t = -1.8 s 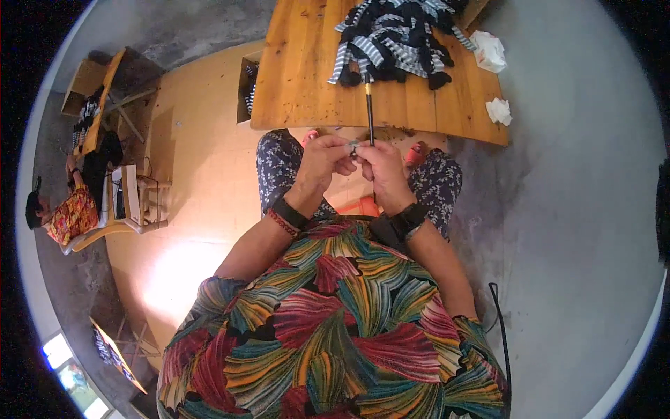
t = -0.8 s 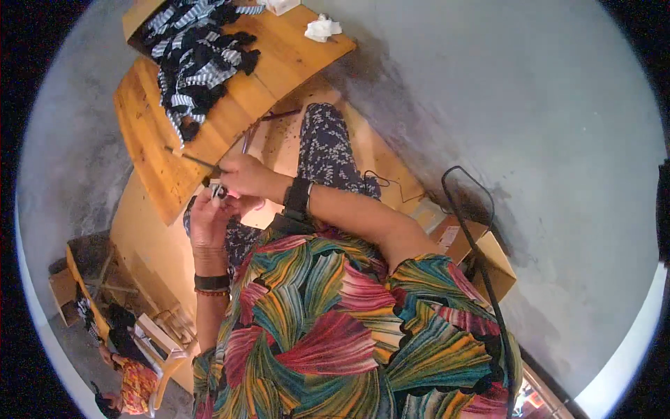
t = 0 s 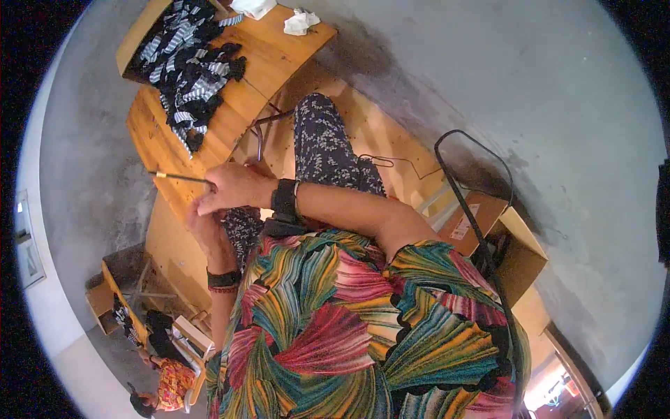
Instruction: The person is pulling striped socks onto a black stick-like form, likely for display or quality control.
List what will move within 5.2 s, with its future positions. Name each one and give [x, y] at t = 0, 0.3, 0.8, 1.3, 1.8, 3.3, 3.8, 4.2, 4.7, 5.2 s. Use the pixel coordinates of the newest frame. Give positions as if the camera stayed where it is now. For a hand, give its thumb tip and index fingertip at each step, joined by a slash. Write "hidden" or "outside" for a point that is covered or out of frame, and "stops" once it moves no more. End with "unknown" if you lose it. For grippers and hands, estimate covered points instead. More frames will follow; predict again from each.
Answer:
black-and-white striped sock: [213, 190] [208, 201] [219, 172] [230, 186] [201, 180] [225, 189] [219, 188] [228, 188] [227, 186] [220, 187]
black stick with gold band: [199, 180] [198, 192] [208, 156] [220, 170] [218, 156] [221, 174] [217, 163] [213, 174] [219, 168] [219, 166]
left hand: [207, 197]/[207, 192] [211, 202]/[213, 197] [217, 178]/[220, 173] [226, 185]/[227, 179] [215, 186]/[214, 182] [221, 198]/[223, 190] [218, 194]/[219, 183] [225, 195]/[226, 188] [226, 192]/[227, 181] [214, 195]/[212, 184]
right hand: [206, 202]/[214, 190] [212, 207]/[214, 194] [229, 170]/[235, 164] [233, 195]/[240, 193] [218, 170]/[224, 168] [227, 187]/[229, 181] [220, 182]/[213, 178] [229, 181]/[223, 178] [231, 183]/[228, 186] [226, 184]/[220, 181]

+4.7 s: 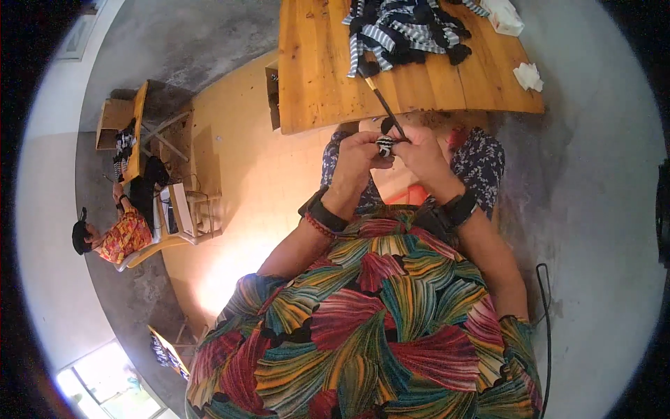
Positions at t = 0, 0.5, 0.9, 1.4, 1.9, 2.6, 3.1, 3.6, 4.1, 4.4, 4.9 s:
black-and-white striped sock: [385, 144] [380, 140] [384, 145] [385, 150] [375, 147] [379, 146] [363, 138] [354, 132] [365, 136] [359, 126] [329, 127]
black stick with gold band: [396, 124] [396, 122] [397, 122] [396, 124] [394, 122] [397, 122] [384, 127] [373, 125] [375, 129] [378, 123] [391, 137]
left hand: [378, 147]/[386, 138] [368, 140]/[373, 129] [371, 145]/[373, 134] [376, 149]/[379, 138] [366, 144]/[369, 137] [366, 146]/[370, 142] [358, 136]/[357, 125] [344, 121]/[355, 116] [347, 114]/[361, 117] [344, 115]/[361, 117] [295, 108]/[317, 110]
right hand: [395, 148]/[389, 146] [389, 143]/[384, 135] [395, 145]/[390, 140] [398, 154]/[394, 153] [386, 151]/[387, 145] [382, 141]/[379, 134] [375, 141]/[370, 140] [362, 142]/[365, 145] [377, 147]/[382, 150] [372, 145]/[378, 150] [407, 144]/[414, 155]

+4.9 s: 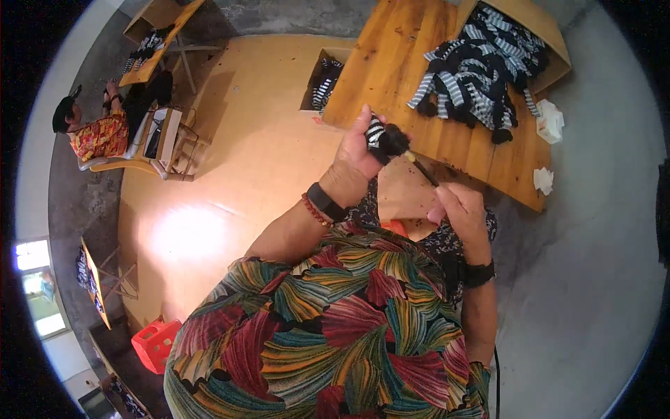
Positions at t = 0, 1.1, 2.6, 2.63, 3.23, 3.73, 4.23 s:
black-and-white striped sock: [383, 140] [382, 125] [391, 125] [389, 125] [391, 128] [395, 136] [410, 146]
black stick with gold band: [430, 178] [403, 166] hidden hidden [412, 163] hidden hidden
left hand: [362, 106]/[382, 120] [399, 116]/[402, 137] [413, 126]/[409, 110] [411, 127]/[409, 111] [401, 101]/[401, 90] [396, 111]/[408, 106] [419, 115]/[418, 101]
right hand: [442, 190]/[440, 202] [408, 173]/[401, 188] [411, 156]/[406, 171] [410, 159]/[406, 174] [414, 171]/[418, 181] [411, 166]/[405, 181] [423, 177]/[418, 189]

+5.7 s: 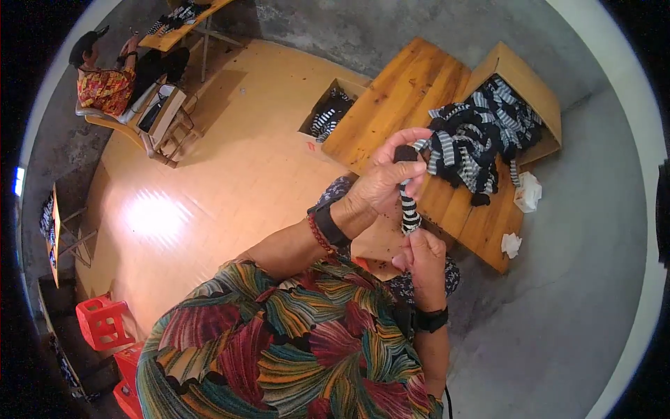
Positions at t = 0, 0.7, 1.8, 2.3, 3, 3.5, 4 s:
black-and-white striped sock: [407, 192] [403, 187] [411, 191] [398, 190] [400, 173] [400, 190] [405, 190]
left hand: [426, 165]/[430, 135] [403, 152]/[425, 154] [422, 160]/[426, 150] [405, 160]/[412, 153] [414, 173]/[412, 163] [401, 163]/[414, 167] [416, 178]/[418, 179]
right hand: [414, 230]/[407, 246] [410, 223]/[401, 237] [416, 223]/[407, 238] [405, 217]/[396, 231] [404, 212]/[399, 225] [416, 218]/[415, 222] [414, 212]/[408, 214]

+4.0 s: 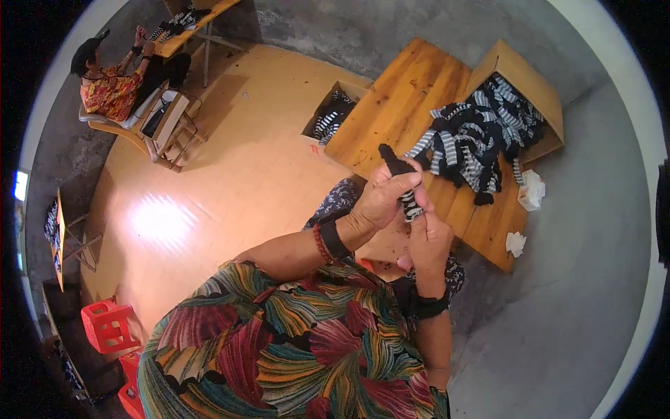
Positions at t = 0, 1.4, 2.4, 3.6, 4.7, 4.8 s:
black-and-white striped sock: [405, 189] [398, 187] [409, 208] stops
left hand: [415, 176]/[417, 177] [379, 142]/[394, 151] [401, 189]/[398, 197] [408, 185]/[410, 178] [409, 192]/[418, 193] [410, 192]/[419, 188]
right hand: [414, 211]/[408, 213] [408, 227]/[400, 239] [414, 229]/[406, 246] stops

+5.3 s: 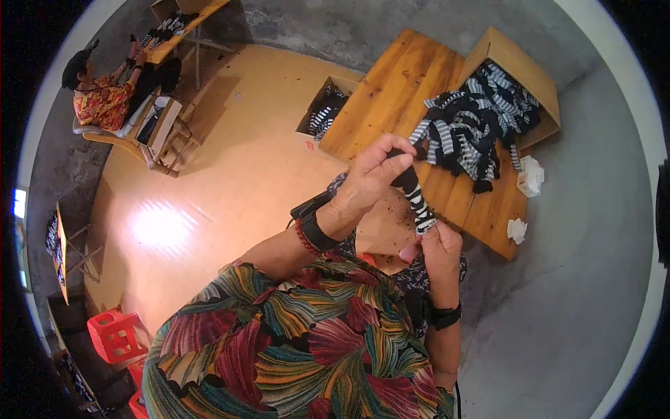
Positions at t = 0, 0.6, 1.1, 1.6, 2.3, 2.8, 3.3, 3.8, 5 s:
black-and-white striped sock: [412, 192] [407, 200] [397, 190] [405, 190] [409, 187] [409, 194] [407, 188] [404, 195] [402, 175]
left hand: [411, 162]/[418, 154] [406, 159]/[414, 161] [385, 144]/[399, 158] [406, 174]/[412, 170] [406, 174]/[413, 179] [405, 170]/[402, 183] [392, 169]/[403, 155] [400, 144]/[410, 157] [398, 142]/[408, 147]
right hand: [426, 225]/[421, 235] [412, 226]/[406, 242] [407, 224]/[401, 239] [406, 220]/[397, 236] [409, 214]/[398, 233] [419, 222]/[412, 237] [415, 217]/[408, 233] [410, 219]/[403, 235] [408, 215]/[398, 228]

